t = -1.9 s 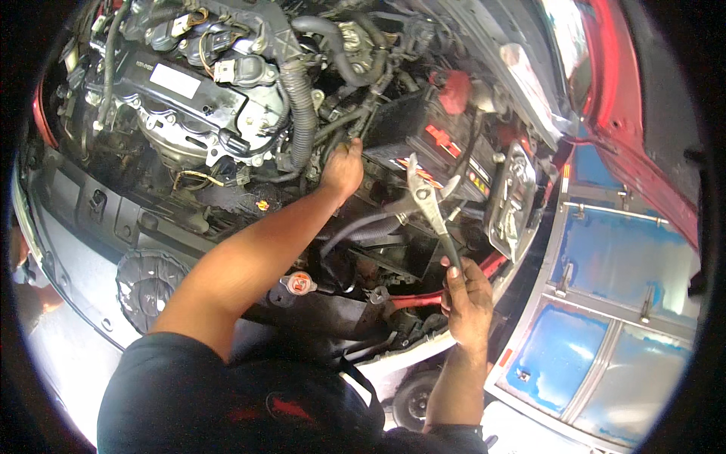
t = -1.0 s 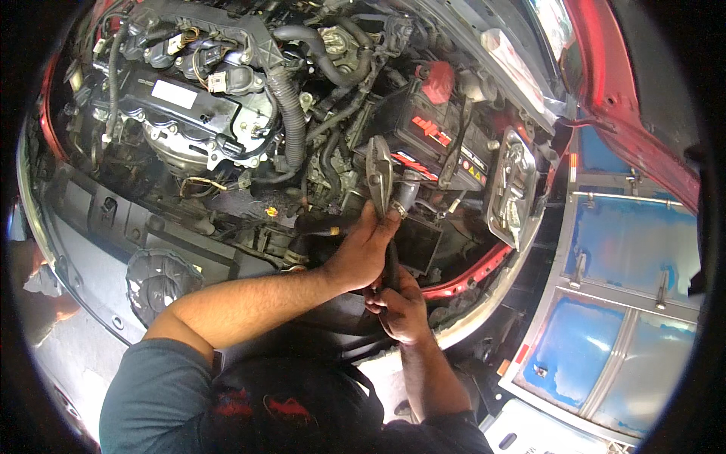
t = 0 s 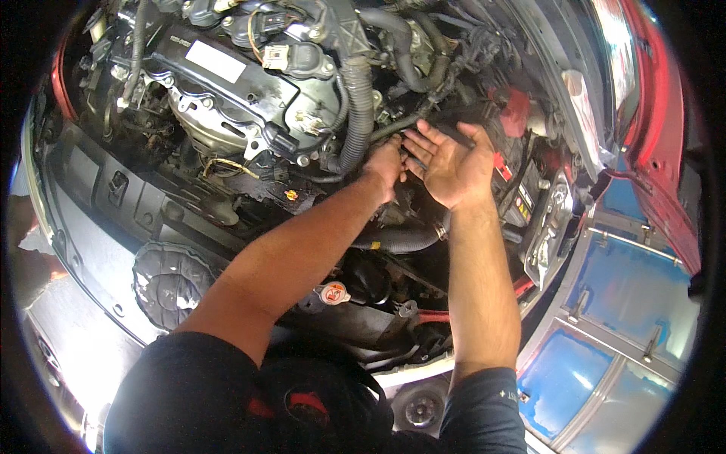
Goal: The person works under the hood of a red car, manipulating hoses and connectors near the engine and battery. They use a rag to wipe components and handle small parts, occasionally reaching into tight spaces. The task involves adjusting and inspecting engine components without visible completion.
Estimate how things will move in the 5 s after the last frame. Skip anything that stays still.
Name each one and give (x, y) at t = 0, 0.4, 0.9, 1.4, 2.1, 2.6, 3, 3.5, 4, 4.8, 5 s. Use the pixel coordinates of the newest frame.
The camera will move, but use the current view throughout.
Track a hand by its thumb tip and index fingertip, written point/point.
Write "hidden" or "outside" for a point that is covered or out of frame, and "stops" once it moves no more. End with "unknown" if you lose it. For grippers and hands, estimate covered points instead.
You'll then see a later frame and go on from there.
large slip-joint pliers: (415, 138) (422, 141) (437, 165) (442, 167) (404, 168) (393, 177) (392, 168) (389, 163) (396, 169) stops
left hand: (398, 140)/(410, 149) (403, 132)/(414, 134) (414, 127)/(421, 124) (412, 131)/(421, 128) (404, 149)/(407, 163) (387, 144)/(384, 151) (373, 161)/(363, 150) (383, 139)/(370, 146) (379, 155)/(374, 141) (378, 145)/(370, 133) (370, 149)/(370, 136)
right hand: (462, 123)/(416, 123) (467, 125)/(435, 142) (444, 182)/(469, 102) (446, 152)/(470, 109) (392, 197)/(415, 183) (397, 177)/(387, 209) (391, 176)/(385, 207) (385, 179)/(381, 208) (392, 185)/(391, 204) (395, 192)/(394, 209) (399, 193)/(406, 204)

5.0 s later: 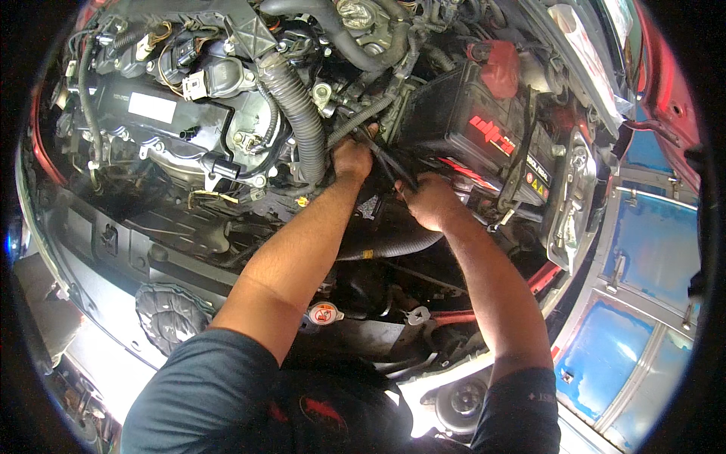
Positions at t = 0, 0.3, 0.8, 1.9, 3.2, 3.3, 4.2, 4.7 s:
large slip-joint pliers: (387, 161) (387, 163) (387, 159) (380, 175) (371, 170) (372, 170) (378, 159) (379, 160)
left hand: (362, 143)/(360, 129) (370, 145)/(355, 134) (371, 144)/(359, 148) (351, 131)/(355, 128) (346, 130)/(356, 136) (344, 130)/(354, 136) stops
right hand: (393, 187)/(405, 198) (392, 190)/(401, 200) (391, 183)/(400, 194) (396, 203)/(383, 201) (364, 183)/(355, 172) (362, 185)/(354, 181) (386, 182)/(383, 186) (381, 184)/(387, 186)

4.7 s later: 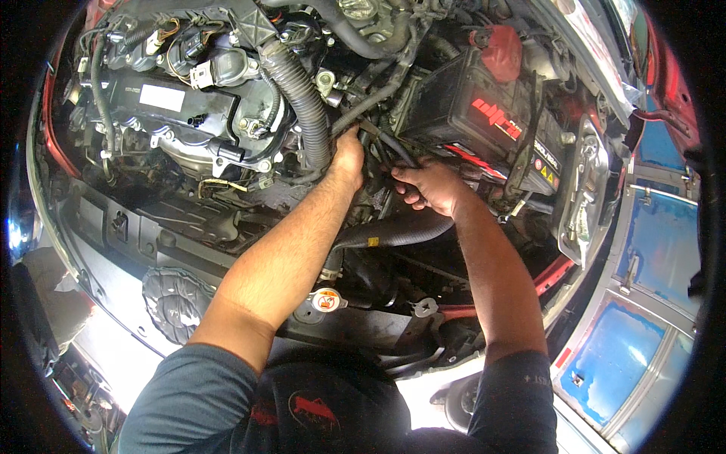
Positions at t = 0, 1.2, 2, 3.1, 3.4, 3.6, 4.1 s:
large slip-joint pliers: (387, 149) (381, 155) (272, 248) (138, 267) (139, 246) (132, 246) (131, 303)
left hand: (350, 126)/(364, 128) (350, 124)/(368, 124) (310, 241)/(307, 230) (136, 275)/(135, 235) (138, 261)/(130, 223) (130, 262)/(117, 232) (277, 408)/(275, 398)
right hand: (389, 173)/(395, 175) (378, 177)/(380, 185) (358, 110)/(361, 105) (464, 361)/(483, 345) (445, 365)/(466, 352) (533, 311)/(544, 303) (590, 224)/(589, 217)

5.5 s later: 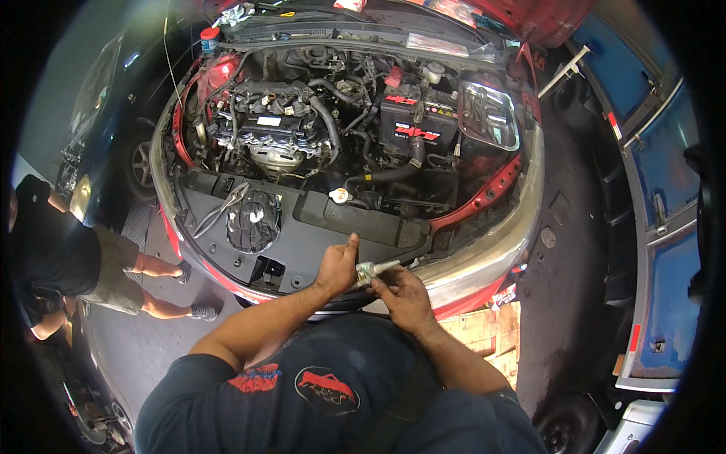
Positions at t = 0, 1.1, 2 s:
small ratchet with deep socket: (372, 270) (360, 252) (361, 255)
left hand: (355, 234)/(353, 263) (353, 221)/(345, 252) (355, 223)/(343, 251)
right hand: (376, 281)/(373, 274) (396, 283)/(387, 250) (402, 286)/(386, 254)

